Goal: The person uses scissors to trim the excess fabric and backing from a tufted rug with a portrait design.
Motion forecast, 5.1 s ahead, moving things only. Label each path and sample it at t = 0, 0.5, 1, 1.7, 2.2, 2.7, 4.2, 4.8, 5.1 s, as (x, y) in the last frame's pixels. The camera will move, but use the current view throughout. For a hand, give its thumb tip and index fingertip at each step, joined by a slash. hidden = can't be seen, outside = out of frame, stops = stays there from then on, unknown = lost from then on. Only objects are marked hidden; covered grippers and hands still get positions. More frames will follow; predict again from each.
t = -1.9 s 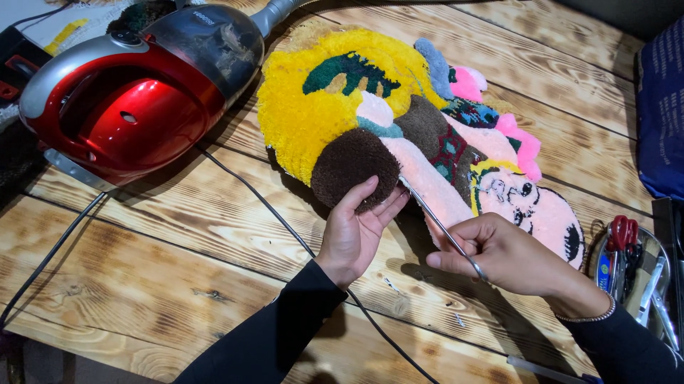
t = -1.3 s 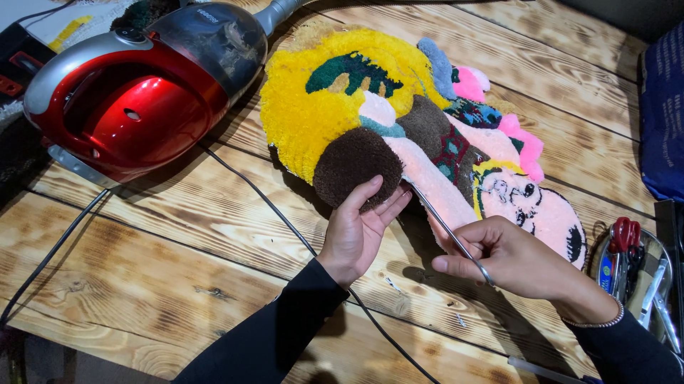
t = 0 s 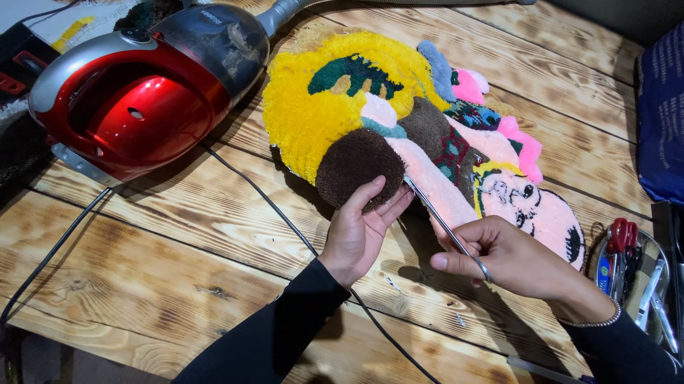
metal scissors: (449, 233) (443, 228) (444, 228) (450, 230) (448, 243) (446, 244) (431, 244) stops
left hand: (377, 181)/(392, 171) (377, 181)/(391, 170) (377, 181)/(390, 169) (381, 181)/(392, 169) (405, 187)/(393, 168) (403, 189)/(394, 172) (400, 194)/(393, 184) stops
right hand: (434, 263)/(469, 274) (430, 260)/(473, 267) (430, 259)/(467, 271) (437, 261)/(470, 273) (433, 273)/(474, 285) (435, 276)/(467, 291) (418, 277)/(465, 286) (418, 271)/(460, 284) (422, 278)/(466, 285)

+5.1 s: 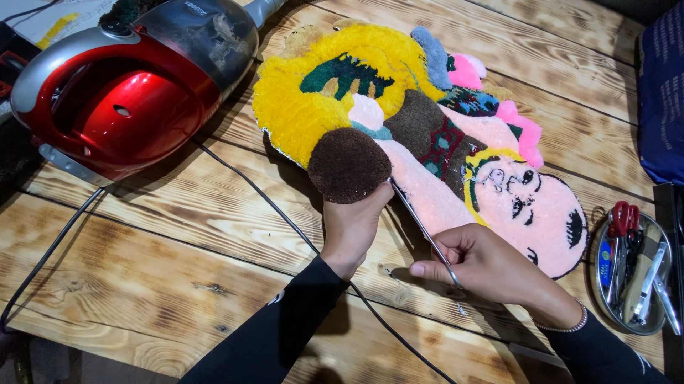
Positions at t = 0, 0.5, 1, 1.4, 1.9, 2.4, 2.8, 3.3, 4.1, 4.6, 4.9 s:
metal scissors: (425, 234) (423, 227) (427, 227) (428, 224) (445, 230) (455, 189) (452, 191) (450, 192) (438, 249) (426, 247) (424, 242)
tufted portrait rug: (414, 141) (412, 139) (419, 137) (422, 136) (419, 135) (423, 141) (424, 139) (427, 139) (424, 137) stops
left hand: (389, 187)/(385, 175) (385, 185)/(382, 172) (386, 183)/(384, 170) (387, 185)/(386, 171) (383, 185)/(379, 173) (391, 191)/(382, 183) (395, 204)/(392, 206) (397, 208)/(391, 208) (391, 209)/(388, 214) stops
right hand: (416, 269)/(461, 274) (407, 253)/(446, 266) (413, 252)/(449, 264) (413, 247)/(453, 258) (433, 266)/(458, 277) (433, 228)/(456, 238) (430, 220)/(446, 236) (430, 221)/(444, 237) (433, 289)/(474, 287) (418, 287)/(470, 285) (419, 283)/(469, 280)

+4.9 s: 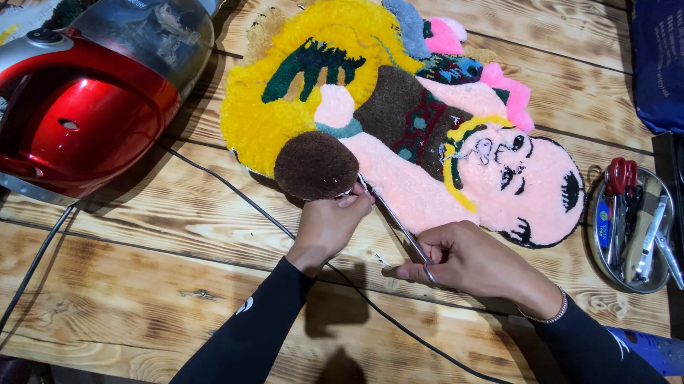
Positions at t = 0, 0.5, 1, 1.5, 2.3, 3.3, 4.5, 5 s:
left hand: (370, 199)/(365, 201) (370, 198)/(367, 197) (369, 197)/(368, 198) (370, 197)/(366, 201) (366, 192)/(369, 190) stops
right hand: (402, 275)/(453, 267) (400, 276)/(455, 270) (399, 269)/(445, 266) (397, 267)/(442, 266) (391, 266)/(413, 279) (388, 266)/(421, 276) (390, 265)/(423, 274) (389, 264)/(417, 274)

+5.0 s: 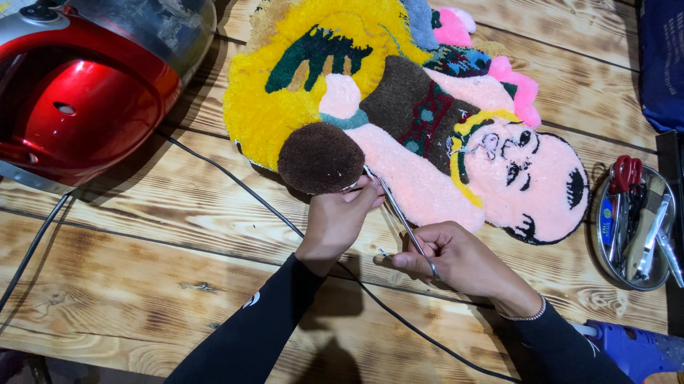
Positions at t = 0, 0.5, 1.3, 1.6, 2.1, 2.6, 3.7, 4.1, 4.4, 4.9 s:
metal scissors: (407, 225) (413, 241) (413, 238) (414, 235) (411, 237) (410, 232) (412, 234) (413, 236) (411, 231) (411, 230)
right hand: (396, 262)/(424, 273) (401, 285)/(448, 285) (402, 278)/(441, 284) (401, 272)/(435, 282) (398, 274)/(429, 286) (396, 267)/(430, 280) (396, 270)/(437, 279) (396, 272)/(435, 281) (396, 269)/(440, 275) (397, 268)/(440, 275)

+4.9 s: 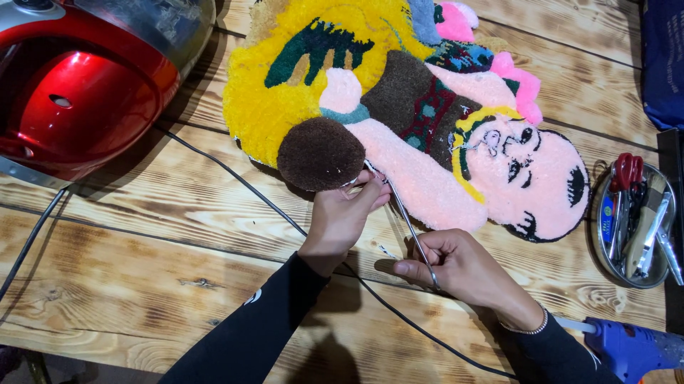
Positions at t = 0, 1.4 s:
metal scissors: (411, 229) (444, 216)
left hand: (377, 183)/(377, 179) (354, 164)/(359, 169)
right hand: (397, 268)/(440, 276) (426, 257)/(464, 259)

